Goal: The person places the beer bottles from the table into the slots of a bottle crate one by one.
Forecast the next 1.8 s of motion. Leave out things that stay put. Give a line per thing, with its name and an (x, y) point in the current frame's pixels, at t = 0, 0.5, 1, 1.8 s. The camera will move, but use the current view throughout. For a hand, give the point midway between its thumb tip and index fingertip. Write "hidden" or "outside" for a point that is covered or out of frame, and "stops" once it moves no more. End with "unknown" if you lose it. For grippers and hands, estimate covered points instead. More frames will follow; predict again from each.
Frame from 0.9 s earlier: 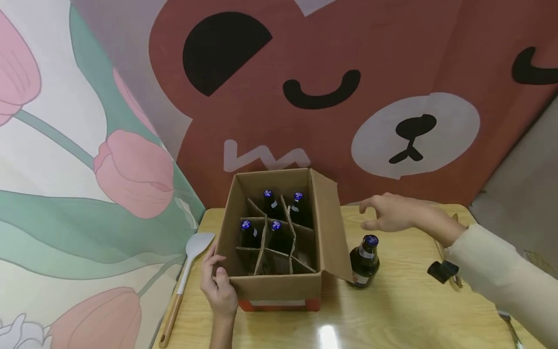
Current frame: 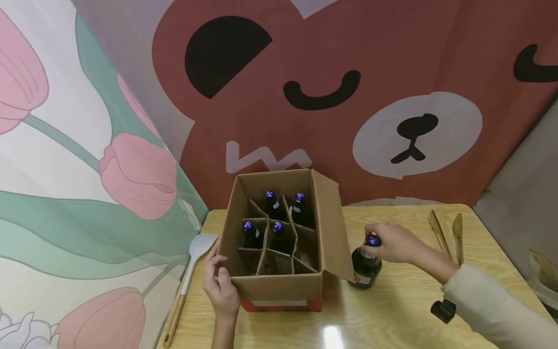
brown beer bottle with blue cap: (366, 264) (367, 262) (376, 243) (360, 197)
right hand: (368, 248) (369, 245) (380, 220) (359, 156)

